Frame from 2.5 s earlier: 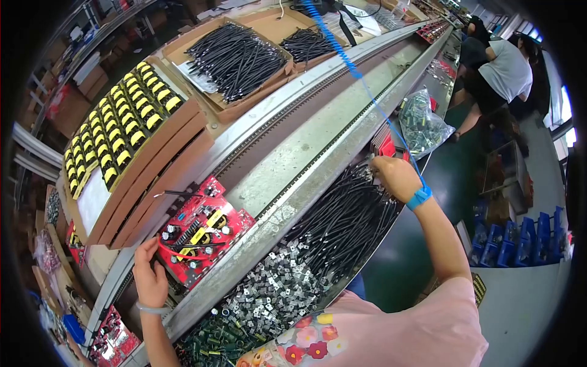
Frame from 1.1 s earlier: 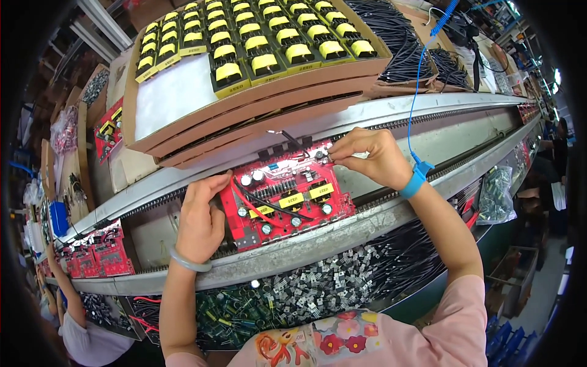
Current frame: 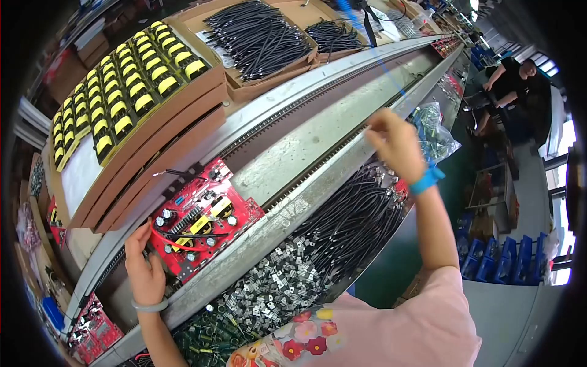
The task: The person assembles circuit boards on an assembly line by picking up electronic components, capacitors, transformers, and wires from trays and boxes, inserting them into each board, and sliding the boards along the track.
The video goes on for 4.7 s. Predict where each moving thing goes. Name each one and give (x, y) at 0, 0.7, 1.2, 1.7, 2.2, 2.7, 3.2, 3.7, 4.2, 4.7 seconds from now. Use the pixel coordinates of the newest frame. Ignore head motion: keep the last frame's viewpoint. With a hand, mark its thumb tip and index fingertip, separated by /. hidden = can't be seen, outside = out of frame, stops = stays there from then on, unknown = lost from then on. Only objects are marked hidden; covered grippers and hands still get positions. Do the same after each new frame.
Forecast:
red circuit board with yellow transformers: (202, 223) (202, 223) (200, 225) (195, 225) (189, 225) (214, 207) (316, 134) (382, 75) (393, 75) (393, 75)
small red daughter board: hidden (365, 145) (195, 187) (192, 192) (189, 194) hidden hidden hidden hidden hidden
red circuit board: (84, 341) (84, 341) (84, 341) (84, 341) (84, 341) (84, 341) (84, 341) (84, 341) (84, 341) (94, 333)
right hand: (368, 134)/(373, 124) (383, 142)/(379, 135) (217, 171)/(207, 169) (217, 175)/(205, 173) (214, 179)/(201, 178) (219, 298)/(194, 274) (276, 227)/(282, 203) (357, 120)/(368, 114) (387, 86)/(397, 77) (366, 129)/(370, 117)

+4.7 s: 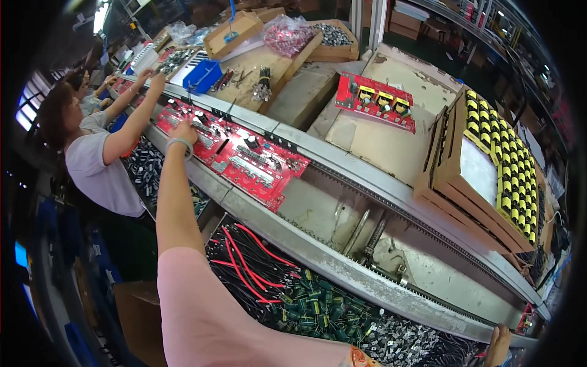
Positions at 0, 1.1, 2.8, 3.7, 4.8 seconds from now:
red circuit board: (263, 170) (356, 204) (419, 258) stops
red circuit board: (207, 138) (277, 165) (363, 225) stops
left hand: (191, 130)/(188, 122) (250, 152)/(242, 140) (374, 333)/(392, 327) (390, 336)/(401, 332) (426, 293)/(431, 289)
right hand: (496, 328)/(501, 324) (419, 349)/(420, 333) (446, 311)/(449, 307) (441, 296)/(442, 296) (399, 348)/(402, 338)

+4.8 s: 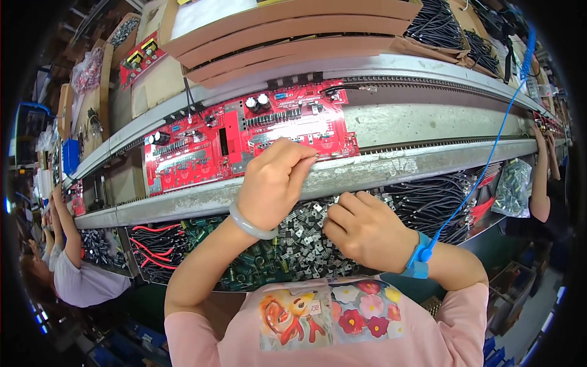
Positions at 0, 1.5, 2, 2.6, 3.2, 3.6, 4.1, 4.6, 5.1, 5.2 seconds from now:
left hand: (311, 160)/(313, 153) (315, 241)/(318, 234) (294, 220)/(295, 199) (275, 176)/(276, 168) (278, 160)/(278, 155) (289, 163)/(287, 159) (279, 160)/(281, 157) (278, 162)/(278, 160) (283, 224)/(289, 209) (288, 237)/(298, 225)
right hand: (341, 239)/(333, 226) (316, 156)/(317, 152) (313, 158)/(314, 155) (315, 168)/(313, 162) (323, 228)/(326, 221) (322, 232)/(324, 225) (307, 239)/(304, 225) (280, 221)/(288, 215) (293, 219)/(296, 210) (296, 221)/(297, 211)

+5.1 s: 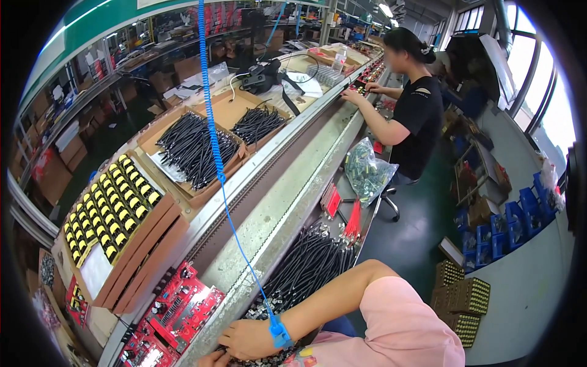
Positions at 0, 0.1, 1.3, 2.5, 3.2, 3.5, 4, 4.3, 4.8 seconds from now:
left hand: (229, 361)/(222, 351) (239, 366)/(235, 356) (233, 365)/(231, 361) (237, 364)/(235, 359) (237, 365)/(235, 359) (237, 364)/(235, 358) (247, 363)/(244, 357) (230, 361)/(224, 354) (190, 347)/(186, 342)
right hand: (239, 354)/(238, 347) (241, 353)/(238, 348) (243, 355)/(238, 346) (233, 352)/(231, 346) (233, 351)/(231, 344) (235, 349)/(230, 341) (227, 322)/(219, 319) (203, 322)/(191, 317) (196, 327)/(187, 324)

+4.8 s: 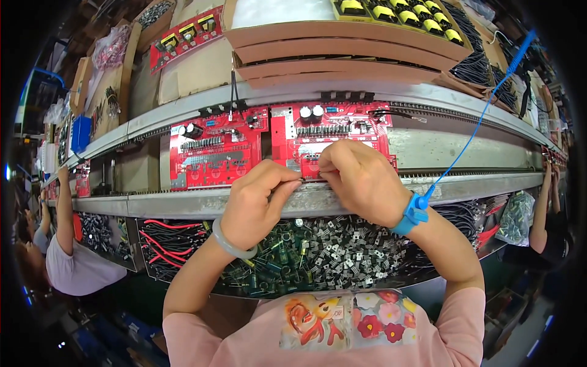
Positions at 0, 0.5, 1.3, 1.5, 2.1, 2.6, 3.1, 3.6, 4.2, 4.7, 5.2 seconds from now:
green capacitor: hidden hidden hidden hidden hidden hidden hidden hidden (327, 255) (384, 179) (388, 161)
left hand: (293, 185)/(295, 177) (298, 181)/(299, 174) (282, 176)/(284, 172) (293, 179)/(294, 174) (292, 178)/(294, 172) (292, 178)/(293, 172) (293, 177)/(294, 172) (295, 180)/(299, 173) (296, 184)/(302, 175) (278, 214)/(290, 200) (232, 260)/(242, 242)
right hand: (327, 173)/(330, 163) (327, 178)/(327, 171) (265, 241)/(268, 230) (268, 245)/(276, 234) (266, 246)/(274, 238) (264, 240)/(272, 234) (268, 241)/(275, 235) (312, 257)/(302, 229) (328, 266)/(325, 244) (381, 188)/(384, 176) (390, 170)/(389, 156)

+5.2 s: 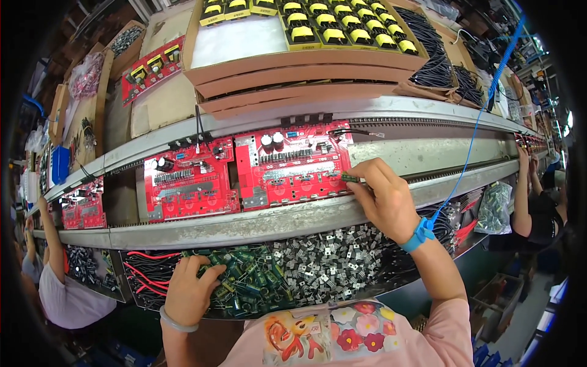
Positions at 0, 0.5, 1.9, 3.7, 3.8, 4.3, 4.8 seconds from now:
green capacitor: (351, 178) (342, 177) (336, 176) (338, 179) (338, 179) (338, 179) hidden
green capacitor: hidden (207, 267) (196, 277) (297, 182) (297, 184) hidden hidden
green capacitor: hidden hidden hidden hidden hidden (377, 188) (343, 186)
left hand: (214, 285)/(222, 268) (201, 279)/(207, 266) (189, 280)/(201, 272) (284, 195)/(294, 185) (283, 194)/(296, 185) (284, 193)/(308, 180) (294, 206)/(314, 184)
right hand: (354, 185)/(352, 173) (354, 186)/(349, 177) (353, 198)/(344, 185) (361, 197)/(351, 174) (361, 195)/(353, 169) (364, 193)/(363, 166) (349, 197)/(347, 179)

